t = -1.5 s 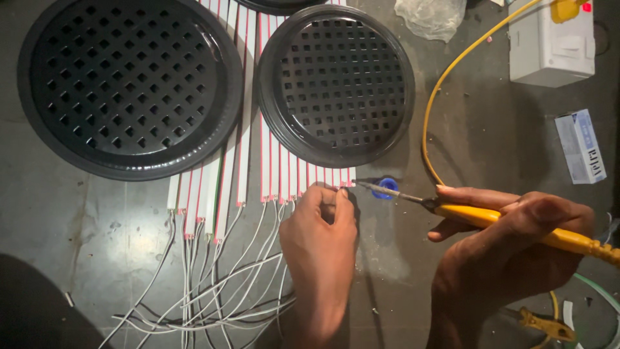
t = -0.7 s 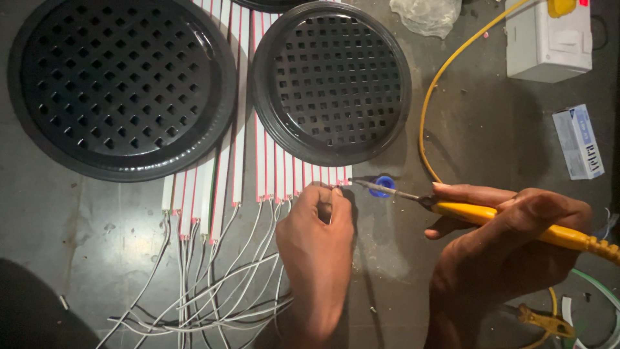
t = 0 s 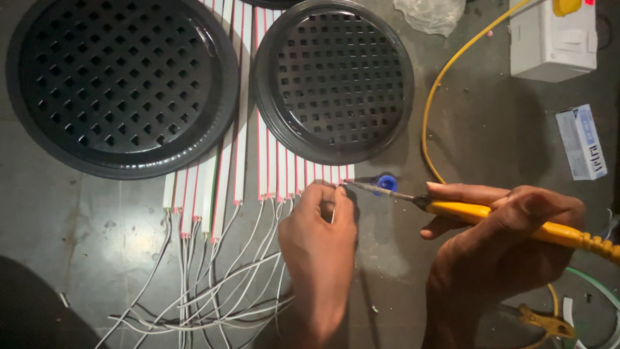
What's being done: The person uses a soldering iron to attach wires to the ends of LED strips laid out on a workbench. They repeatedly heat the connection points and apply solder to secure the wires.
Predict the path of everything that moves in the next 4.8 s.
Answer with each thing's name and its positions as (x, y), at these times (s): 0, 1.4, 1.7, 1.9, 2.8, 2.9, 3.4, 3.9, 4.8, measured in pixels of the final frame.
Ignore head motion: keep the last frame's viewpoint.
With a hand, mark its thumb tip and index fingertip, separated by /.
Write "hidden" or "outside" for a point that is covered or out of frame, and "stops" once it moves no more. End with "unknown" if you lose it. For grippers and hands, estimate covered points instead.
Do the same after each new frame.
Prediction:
yellow soldering iron: (469, 212) (472, 215) (473, 215) (471, 214) (491, 214) stops
right hand: (524, 199)/(510, 197) (527, 200)/(513, 200) (522, 203)/(508, 201) (536, 196)/(517, 200) (562, 193)/(542, 194) (561, 190)/(543, 193) (570, 193)/(538, 202) (578, 196)/(539, 198) (563, 193)/(536, 194)

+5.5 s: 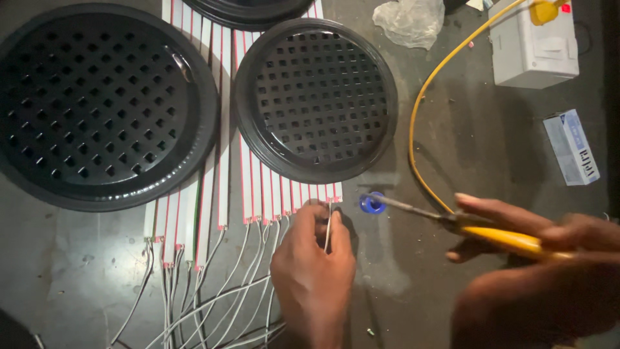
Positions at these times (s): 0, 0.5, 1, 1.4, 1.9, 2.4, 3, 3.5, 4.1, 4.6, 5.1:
yellow soldering iron: (502, 238) (544, 234) (541, 232) (463, 228) (454, 227) (454, 229) (460, 230) (464, 231) (472, 232) (506, 230) (525, 227)
thin white wire: (327, 233) (327, 236) (325, 234) (324, 231) (322, 233) (322, 234) (322, 235) (324, 234) (326, 234) (356, 228) (371, 306)
left hand: (334, 217)/(324, 214) (335, 218)/(327, 221) (332, 217)/(324, 216) (330, 214)/(321, 209) (330, 216)/(324, 219) (330, 216)/(324, 223) (331, 213)/(325, 220) (332, 214)/(325, 221) (333, 215)/(326, 218) (349, 251)/(345, 253) outside
right hand: (588, 220)/(554, 221) (607, 230)/(580, 226) (617, 232)/(601, 223) (517, 220)/(512, 218) (515, 220)/(503, 214) (504, 222)/(504, 218) (522, 217)/(518, 216) (522, 218)/(514, 218) (541, 216)/(533, 218) (561, 233)/(533, 222) (578, 229)/(536, 215)

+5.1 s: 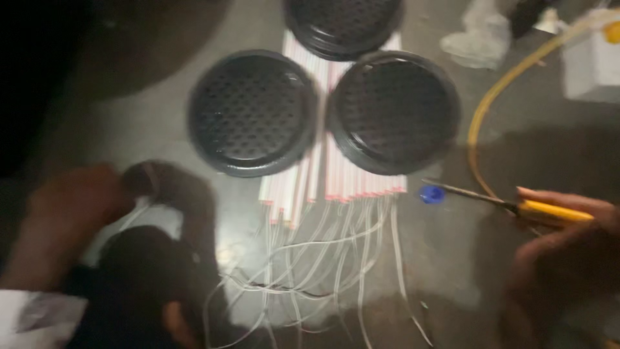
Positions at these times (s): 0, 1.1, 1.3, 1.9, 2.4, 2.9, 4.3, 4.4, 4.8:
yellow soldering iron: (552, 211) (543, 216) (545, 208) (564, 215) (551, 225) (520, 216) (562, 207) (558, 210) (557, 218)
thin white wire: (143, 206) (163, 246) (207, 230) (356, 254) (361, 182) (361, 191) (395, 202) (393, 206) (390, 201)
left hand: (116, 153)/(110, 161) (148, 227)/(173, 208) (211, 253)/(216, 233) (349, 261)/(362, 285) (358, 185)/(358, 195) (354, 195)/(350, 194) (396, 207)/(395, 211) (394, 210)/(395, 216) (390, 206)/(393, 213)
right hand: (597, 208)/(573, 204) (597, 208)/(559, 198) (615, 215)/(565, 203) outside/(568, 216) outside/(616, 209) (585, 196)/(569, 202) outside outside/(619, 207) outside/(605, 211)

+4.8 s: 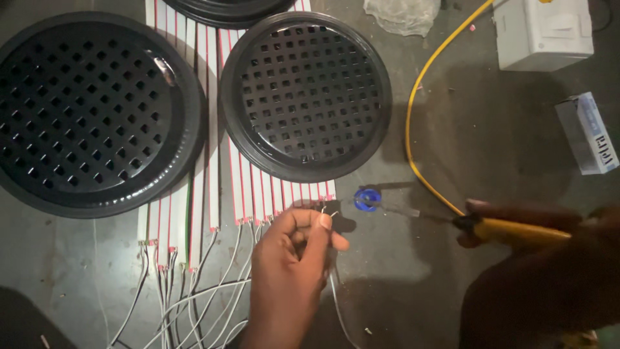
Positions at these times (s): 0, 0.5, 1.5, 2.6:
yellow soldering iron: (512, 232) (518, 234) (489, 232) (501, 225)
thin white wire: (325, 213) (319, 214) (317, 221) (339, 212)
left hand: (325, 221)/(330, 227) (322, 221)/(324, 220) (320, 224)/(318, 219) (339, 218)/(332, 214)
right hand: (598, 240)/(558, 218) (599, 237)/(547, 212) (532, 203)/(478, 195) (560, 211)/(510, 204)

